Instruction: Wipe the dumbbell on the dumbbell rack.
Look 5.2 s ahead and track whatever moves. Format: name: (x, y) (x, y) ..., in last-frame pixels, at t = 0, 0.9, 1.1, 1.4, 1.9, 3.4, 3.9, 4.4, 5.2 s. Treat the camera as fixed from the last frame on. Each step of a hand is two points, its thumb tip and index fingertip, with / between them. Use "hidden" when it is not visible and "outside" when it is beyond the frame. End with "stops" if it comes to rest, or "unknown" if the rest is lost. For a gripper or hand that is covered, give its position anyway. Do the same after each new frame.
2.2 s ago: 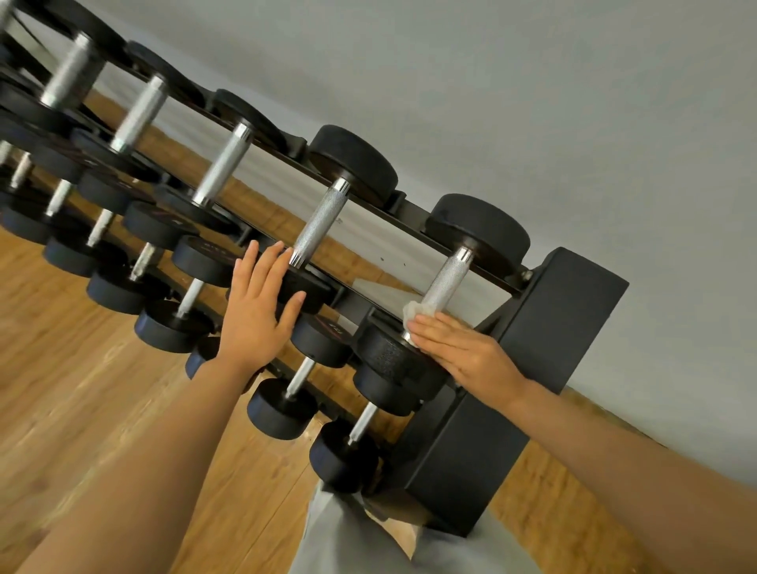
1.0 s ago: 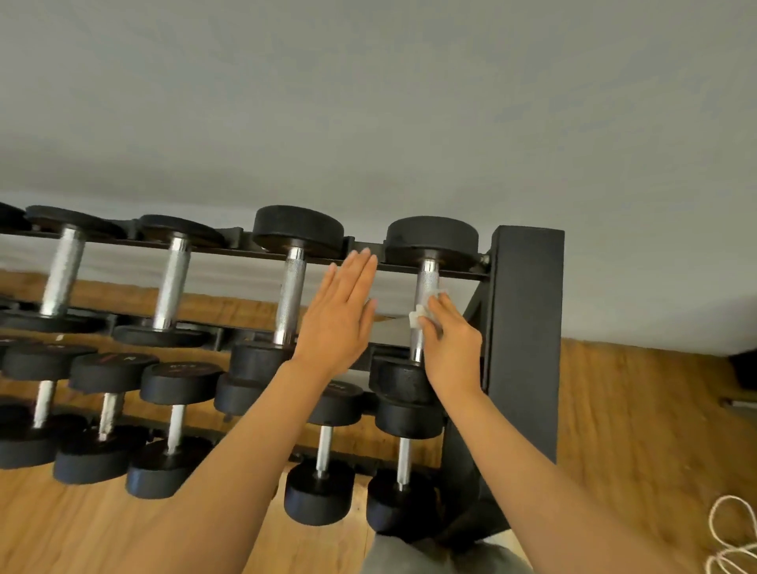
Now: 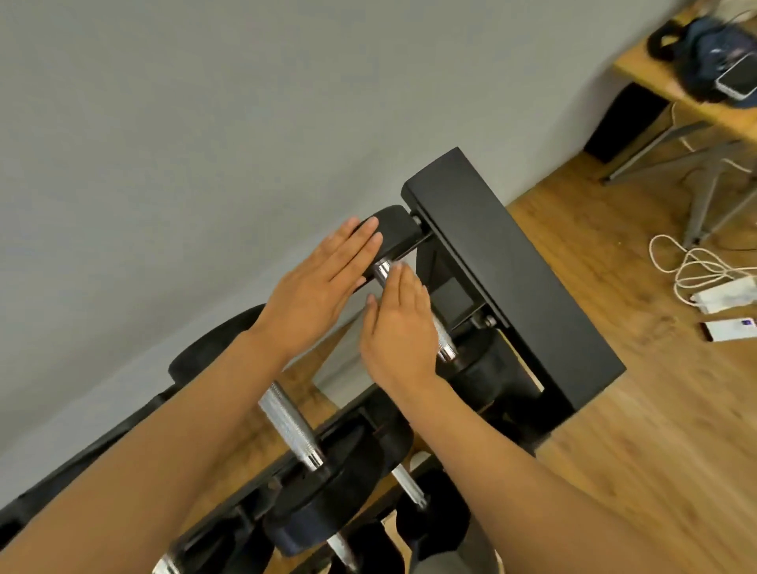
white wet wipe: (406, 288) (434, 301) (442, 315) (441, 313) (440, 309) (377, 240) (362, 214) (374, 225) (403, 215)
left hand: (355, 274)/(371, 231) (362, 272)/(369, 231) (359, 275)/(369, 233) (359, 273)/(370, 233) (361, 271)/(369, 231) (364, 315)/(342, 267) (368, 312)/(340, 269) (372, 311)/(340, 267) (377, 310)/(339, 265)
right hand: (373, 296)/(401, 268) (401, 314)/(436, 295) (406, 333)/(439, 319) (417, 315)/(432, 314) (396, 320)/(417, 283) (382, 231)/(379, 214) (375, 255)/(355, 228) (391, 259)/(377, 233) (408, 225)/(397, 198)

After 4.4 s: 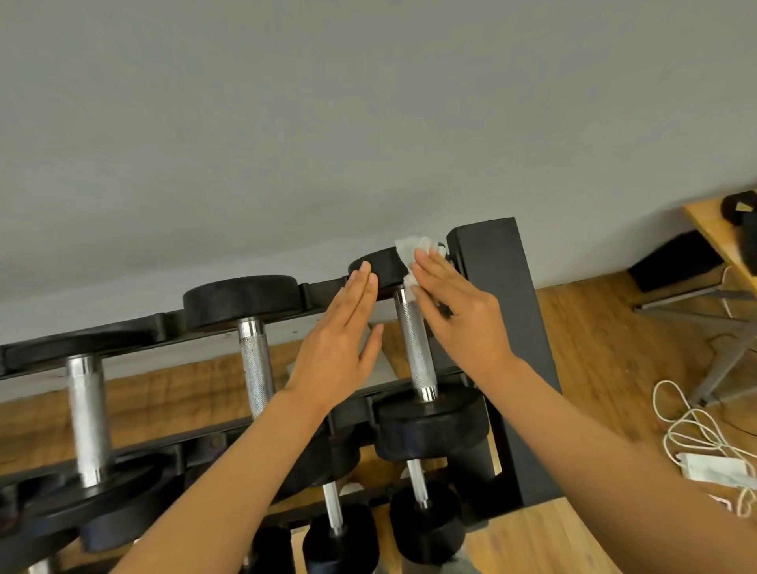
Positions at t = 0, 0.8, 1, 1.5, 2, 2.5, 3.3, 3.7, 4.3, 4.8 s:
white wet wipe: (415, 252) (443, 255) (407, 239) (410, 250) (388, 244) (363, 244) (385, 280) (403, 375) (428, 504) outside
left hand: (380, 325)/(369, 275) (384, 326)/(369, 272) (383, 326)/(369, 272) (364, 322)/(355, 270) (296, 315)/(281, 270) (298, 315)/(282, 270) (329, 337)/(323, 313) (346, 391)/(342, 370) outside/(348, 550) outside
right hand: (417, 287)/(415, 259) (444, 265)/(444, 238) (401, 277)/(396, 249) (399, 278)/(405, 249) (438, 279)/(385, 257) (410, 273)/(348, 262) (396, 280)/(385, 262) (410, 341)/(406, 333) outside/(423, 560) outside

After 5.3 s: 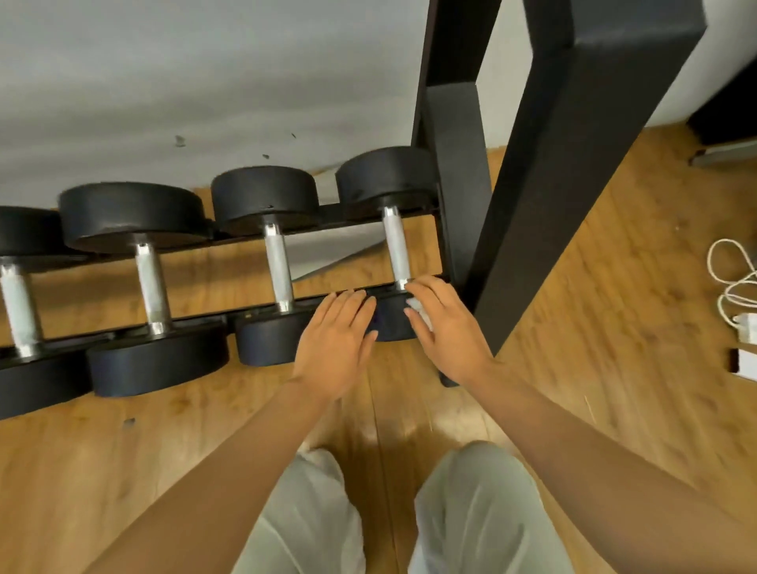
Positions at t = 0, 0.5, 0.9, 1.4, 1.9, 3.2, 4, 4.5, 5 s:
white wet wipe: (418, 310) (416, 316) (415, 309) (422, 305) (438, 295) (386, 316) (375, 319) (394, 315) (387, 254)
left hand: (368, 332)/(364, 301) (378, 335)/(377, 302) (382, 340)/(386, 306) (379, 344)/(384, 306) (379, 345)/(383, 306) (330, 327)/(322, 302) (325, 326)/(314, 298) (324, 329)/(316, 301) (315, 323)/(313, 295)
right hand: (409, 309)/(408, 287) (419, 305)/(432, 271) (417, 329)/(424, 297) (431, 331)/(426, 297) (414, 326)/(445, 290) (391, 326)/(391, 291) (380, 330)/(380, 292) (401, 328)/(400, 294) (391, 256)/(385, 238)

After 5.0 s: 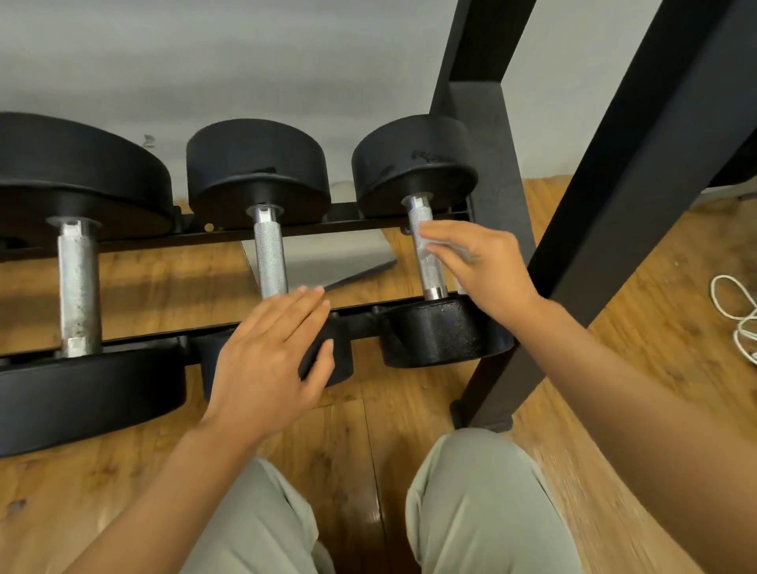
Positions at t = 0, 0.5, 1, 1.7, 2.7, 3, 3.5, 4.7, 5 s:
white wet wipe: (426, 246) hidden hidden hidden (449, 253) (448, 263) (444, 249) (444, 280) (438, 242)
right hand: (432, 248)/(424, 225) (427, 257)/(406, 237) (423, 243)/(406, 228) (436, 254)/(401, 222) (377, 243)/(436, 202) (386, 241)/(441, 213) (383, 219)/(442, 198) (374, 250)/(447, 232) (364, 229)/(432, 201)

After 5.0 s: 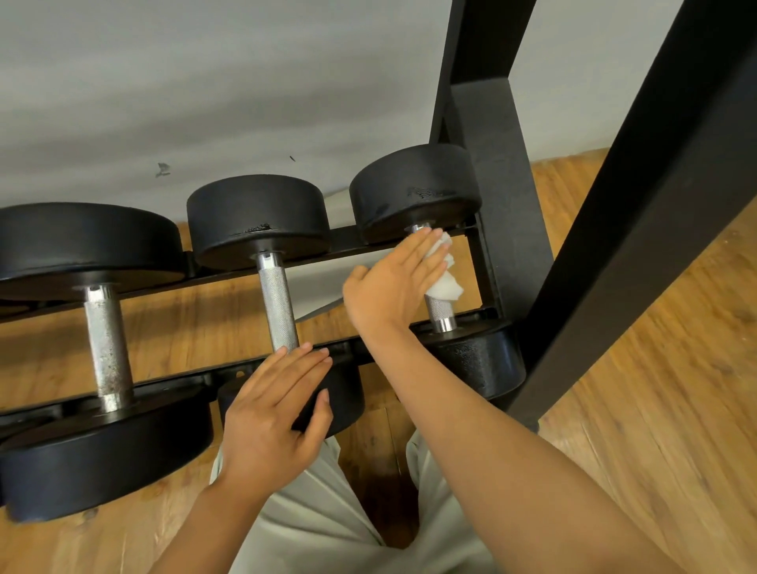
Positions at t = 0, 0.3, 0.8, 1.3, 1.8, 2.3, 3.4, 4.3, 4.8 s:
white wet wipe: (442, 272) (448, 298) (443, 260) (417, 270) (432, 194) (404, 186) (415, 166) (364, 178) (358, 189)
right hand: (365, 264)/(433, 230) (367, 286)/(439, 249) (403, 273)/(418, 213) (431, 258)/(422, 245) (445, 202)/(439, 169) (413, 214)/(403, 178) (425, 194)/(415, 147) (381, 229)/(372, 175) (372, 237)/(366, 189)

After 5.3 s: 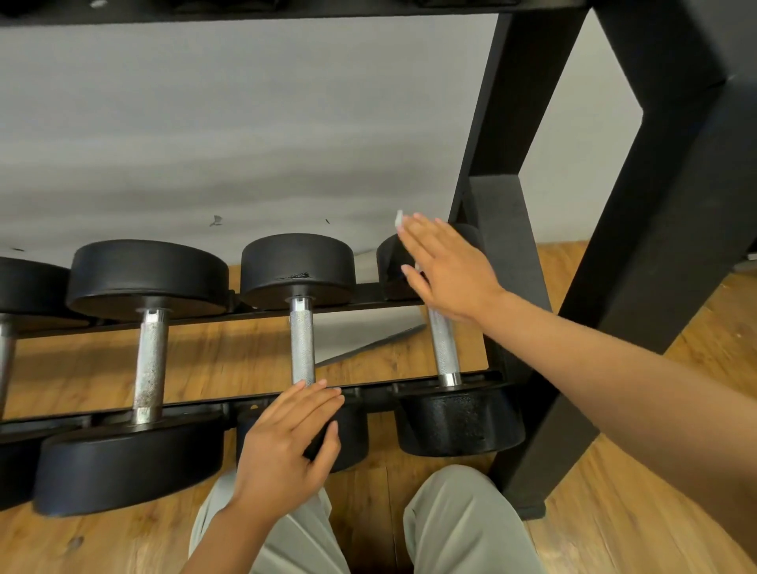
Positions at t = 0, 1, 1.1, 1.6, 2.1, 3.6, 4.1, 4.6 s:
white wet wipe: (402, 225) hidden hidden hidden hidden (277, 224) (298, 248) (323, 252)
left hand: (338, 423)/(346, 398) (336, 419)/(336, 399) (339, 417)/(333, 396) (249, 341)/(238, 320) (156, 261)/(149, 237) (152, 258)/(147, 235) stops
right hand: (403, 263)/(402, 225) (424, 317)/(415, 303) (415, 327)/(408, 319) (303, 296)/(302, 291) (252, 276)/(273, 238) (247, 273)/(282, 228) (260, 297)/(299, 250) (285, 288)/(332, 250)

